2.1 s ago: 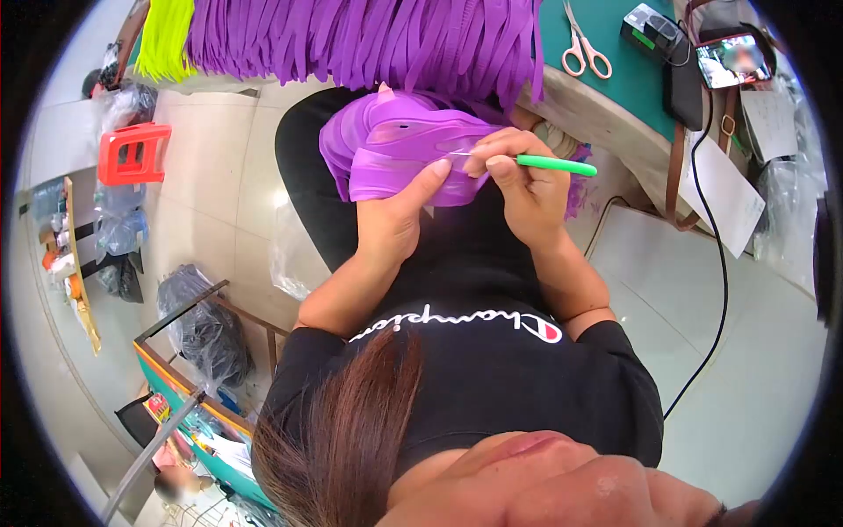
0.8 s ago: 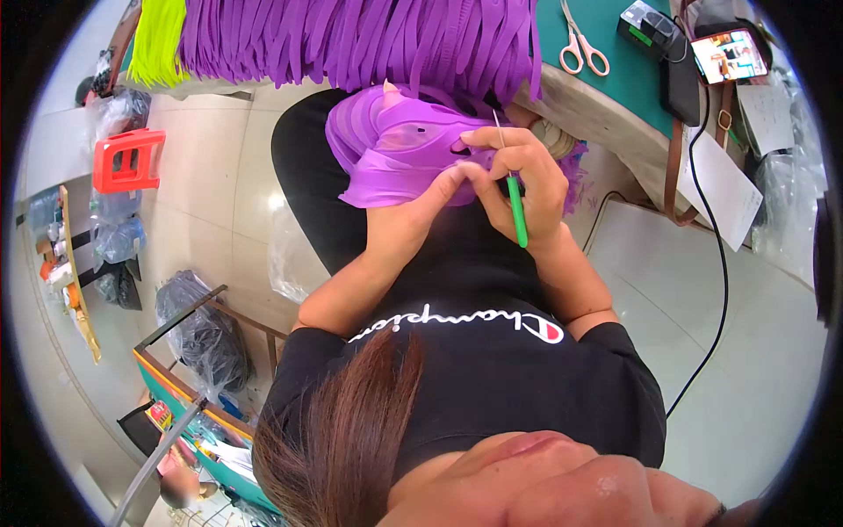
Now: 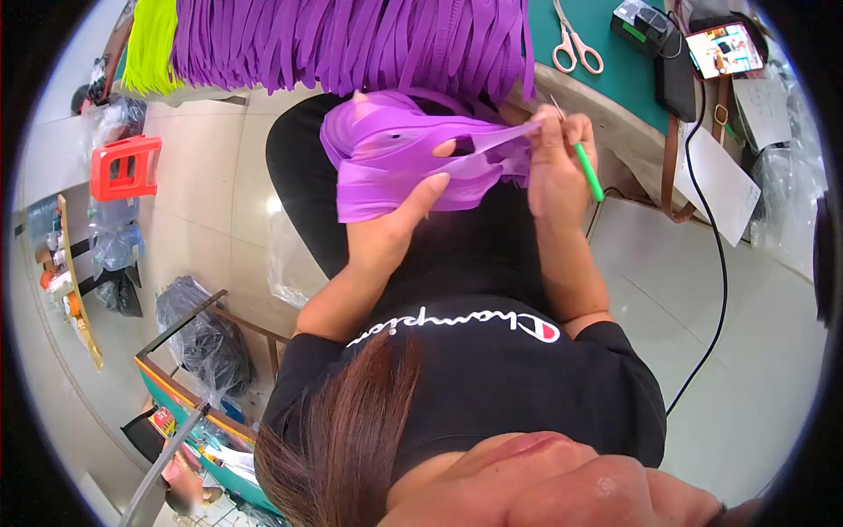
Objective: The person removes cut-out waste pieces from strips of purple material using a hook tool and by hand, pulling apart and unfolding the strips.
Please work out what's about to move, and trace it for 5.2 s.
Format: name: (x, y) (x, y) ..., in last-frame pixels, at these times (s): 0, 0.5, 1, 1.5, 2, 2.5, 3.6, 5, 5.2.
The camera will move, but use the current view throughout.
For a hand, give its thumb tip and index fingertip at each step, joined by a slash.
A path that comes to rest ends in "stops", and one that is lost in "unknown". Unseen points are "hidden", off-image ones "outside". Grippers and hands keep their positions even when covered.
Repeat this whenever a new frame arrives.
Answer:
green-handled hook tool: (582, 158) (645, 214) (669, 231) (748, 303) (745, 390) (735, 371) (525, 152) (525, 152) (578, 164)
purple cut-out rubber sheet: (415, 155) (425, 156) (398, 140) (418, 160) (405, 169) (413, 161) (388, 154) (388, 158) (376, 159)
thin purple waste strip: (511, 133) (565, 166) hidden hidden hidden hidden hidden hidden hidden
thin purple waste strip: hidden hidden hidden hidden hidden hidden hidden (467, 137) (504, 134)
left hand: (442, 177)/(429, 136) (423, 183)/(382, 116) (322, 175)/(304, 113) (338, 207)/(344, 170) (358, 231)/(369, 192) (324, 231)/(319, 163) (416, 174)/(391, 124) (430, 176)/(405, 124) (381, 171)/(316, 115)
right hand: (551, 120)/(568, 135) (619, 177)/(622, 179) (601, 196)/(608, 199) (758, 340)/(760, 301) (746, 443)/(713, 437) (746, 433)/(730, 491) (479, 150)/(476, 145) (485, 121)/(492, 114) (572, 132)/(553, 134)

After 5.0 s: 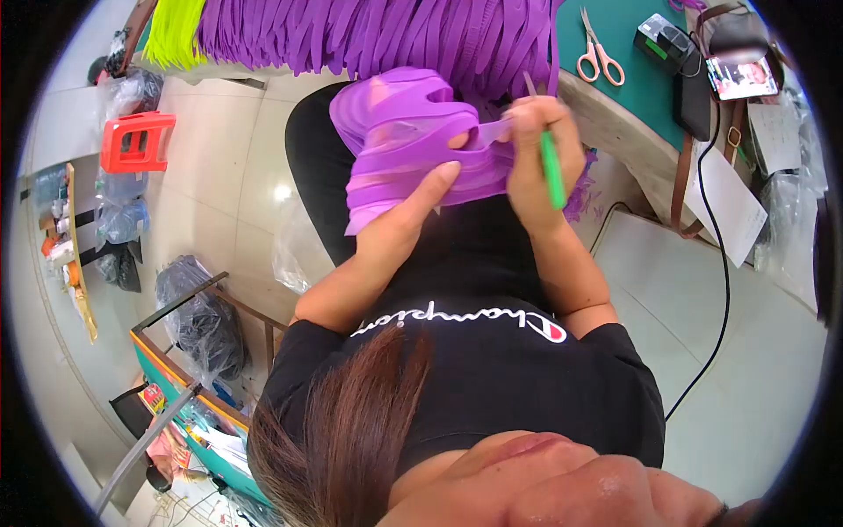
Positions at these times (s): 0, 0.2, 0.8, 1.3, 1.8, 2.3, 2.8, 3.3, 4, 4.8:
green-handled hook tool: (548, 152) (595, 171) (609, 209) (542, 164) (521, 166) (530, 149) (519, 160) (501, 181) (524, 148) (534, 142)
purple cut-out rubber sheet: (415, 145) (403, 145) (394, 138) (394, 157) (386, 156) (388, 152) (383, 152) (384, 149) (381, 152) (390, 153)
thin purple waste strip: (494, 132) (525, 135) hidden hidden hidden hidden hidden hidden hidden hidden
left hand: (455, 166)/(434, 114) (408, 156)/(347, 96) (395, 164)/(369, 104) (451, 199)/(425, 124) (445, 197)/(416, 118) (439, 190)/(423, 148) (433, 188)/(425, 153) (421, 190)/(411, 144) (428, 193)/(406, 140) (433, 185)/(424, 148)
right hand: (513, 118)/(519, 113) (591, 139)/(572, 140) (602, 199)/(604, 198) (486, 182)/(487, 177) (458, 175)/(465, 170) (481, 162)/(473, 157) (462, 168)/(467, 162) (444, 185)/(450, 174) (471, 167)/(471, 165) (492, 150)/(475, 153)

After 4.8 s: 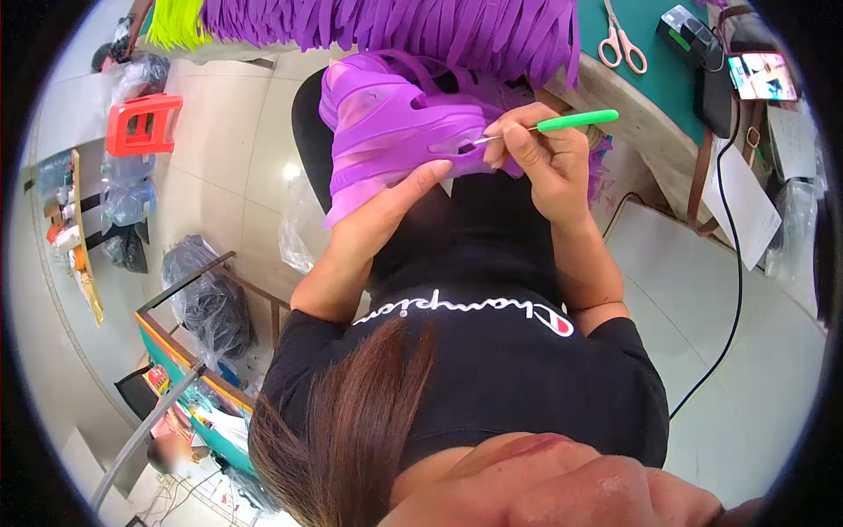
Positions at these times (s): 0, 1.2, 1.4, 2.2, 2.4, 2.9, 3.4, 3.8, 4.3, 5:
green-handled hook tool: (556, 124) (540, 161) (538, 171) (507, 197) (552, 159) (615, 194) (606, 201) (493, 146) (448, 175) (618, 246)
purple cut-out rubber sheet: (402, 129) (395, 130) (399, 128) (400, 131) (404, 132) (392, 140) (359, 148) (346, 145) (323, 182) (358, 238)
thin purple waste strip: hidden hidden hidden hidden (486, 120) (558, 167) hidden hidden hidden hidden
left hand: (447, 165)/(438, 126) (439, 171)/(434, 134) (447, 165)/(444, 135) (453, 169)/(458, 144) (459, 173)/(450, 131) (377, 214)/(352, 132) (285, 246)/(270, 171) (252, 198)/(240, 175) (249, 240)/(248, 202) (221, 238)/(244, 192)
right hand: (511, 130)/(493, 133) (476, 142)/(515, 150) (477, 145)/(527, 158) (470, 150)/(493, 162) (514, 117)/(532, 136) (619, 178)/(620, 185) (605, 191)/(607, 193) (477, 130)/(500, 136) (427, 172)/(444, 165) (569, 243)/(606, 240)

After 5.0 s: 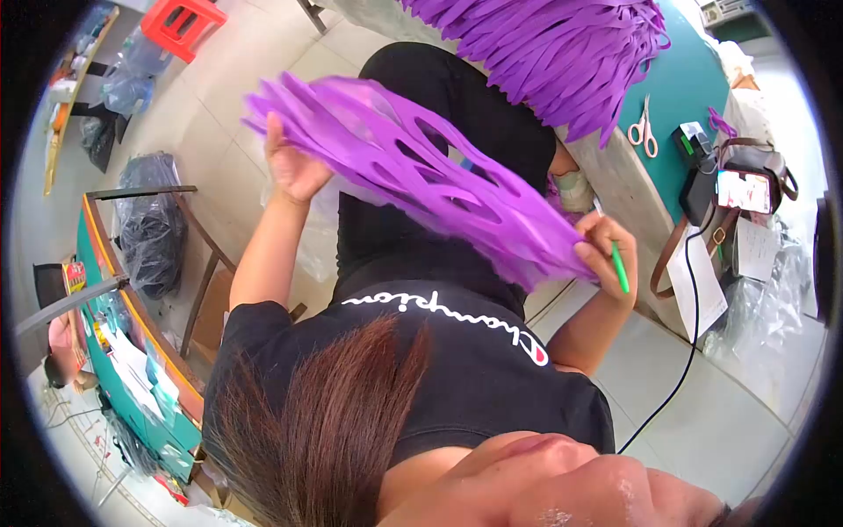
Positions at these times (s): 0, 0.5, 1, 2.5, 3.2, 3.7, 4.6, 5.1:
green-handled hook tool: (616, 257) (575, 235) (619, 228) (585, 147) (621, 178) (618, 175) (615, 163) (616, 158)
purple cut-out rubber sheet: (421, 171) (500, 192) (562, 212) (524, 124) (538, 154) (544, 158) (542, 155) (540, 140)
left hand: (267, 116)/(315, 90) (520, 197)/(524, 161) (566, 175)/(567, 161) (543, 104)/(538, 86) (542, 134)/(537, 122) (554, 145)/(548, 132) (551, 132)/(548, 123) (556, 125)/(554, 125)
right hand: (580, 246)/(607, 252) (526, 224)/(558, 207) (591, 195)/(614, 218) (558, 118)/(558, 112) (597, 136)/(601, 120) (587, 151)/(583, 149) (582, 143)/(580, 138) (582, 139)/(581, 134)

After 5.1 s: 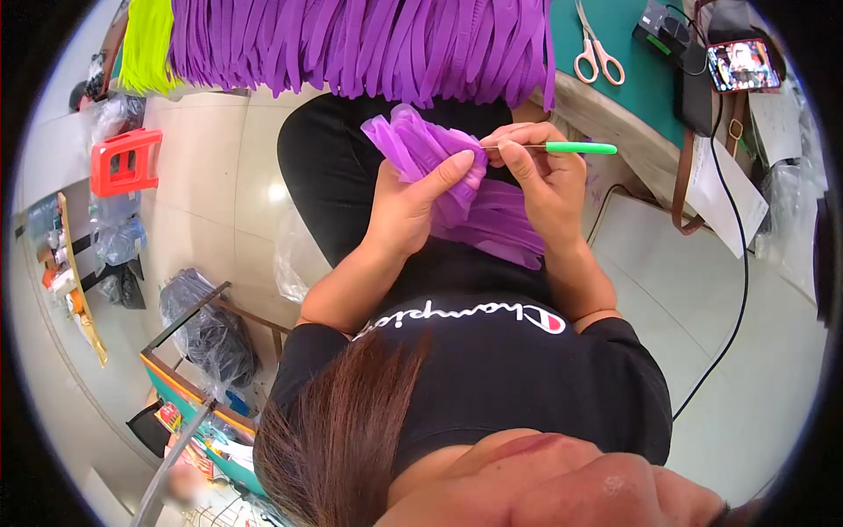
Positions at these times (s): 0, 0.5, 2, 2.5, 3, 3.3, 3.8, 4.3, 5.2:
green-handled hook tool: (561, 148) (561, 149) (519, 227) (534, 191) (583, 212) (615, 211) (665, 210) (553, 196) (539, 242)
purple cut-out rubber sheet: (454, 182) (456, 185) (435, 189) (442, 194) (473, 210) (442, 209) (462, 190) (451, 182) (457, 192)
purple rubber straps: hidden hidden hidden hidden hidden (653, 242) (588, 199) (523, 218) hidden
left hand: (463, 153)/(464, 145) (466, 158)/(463, 145) (438, 153)/(435, 147) (443, 160)/(441, 157) (441, 179)/(435, 145) (347, 155)/(323, 118) (418, 194)/(371, 111) (463, 185)/(408, 105) (456, 161)/(452, 155)
right hand: (505, 148)/(503, 138) (507, 151)/(504, 144) (467, 185)/(467, 176) (480, 190)/(486, 180) (521, 219)/(560, 205) (736, 272)/(729, 257) (705, 206)/(632, 203) (543, 165)/(508, 207) (494, 230)/(513, 222)

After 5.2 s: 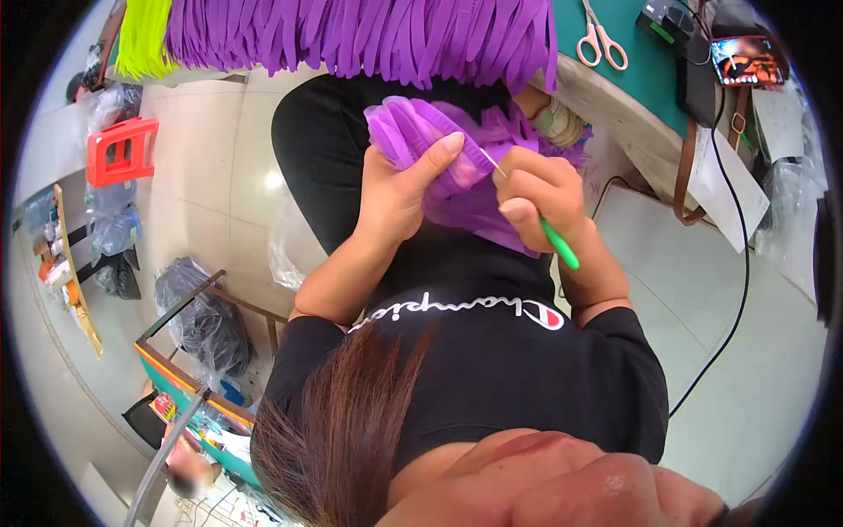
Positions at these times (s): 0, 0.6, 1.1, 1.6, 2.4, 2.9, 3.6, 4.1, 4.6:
green-handled hook tool: (540, 221) (516, 211) (583, 181) (570, 186) (549, 195) (552, 192) (694, 143) (539, 230) (513, 223)
purple cut-out rubber sheet: (454, 169) (454, 175) (478, 178) (449, 164) (441, 149) (436, 147) (473, 202) (450, 153) (449, 154)
purple rubber straps: hidden hidden hidden (658, 182) (506, 217) (506, 221) (614, 146) (488, 222) (479, 229)
left hand: (454, 137)/(450, 131) (457, 150)/(449, 149) (460, 162)/(451, 115) (329, 133)/(332, 95) (467, 161)/(381, 78) (463, 156)/(372, 76) (422, 267)/(431, 234) (468, 144)/(461, 130) (468, 147)/(454, 140)
right hand: (494, 207)/(512, 201) (465, 188)/(488, 195) (520, 177)/(569, 182) (783, 250)/(768, 255) (538, 171)/(525, 207) (535, 159)/(531, 205) (693, 89)/(664, 114) (484, 216)/(505, 211) (460, 197)/(483, 205)

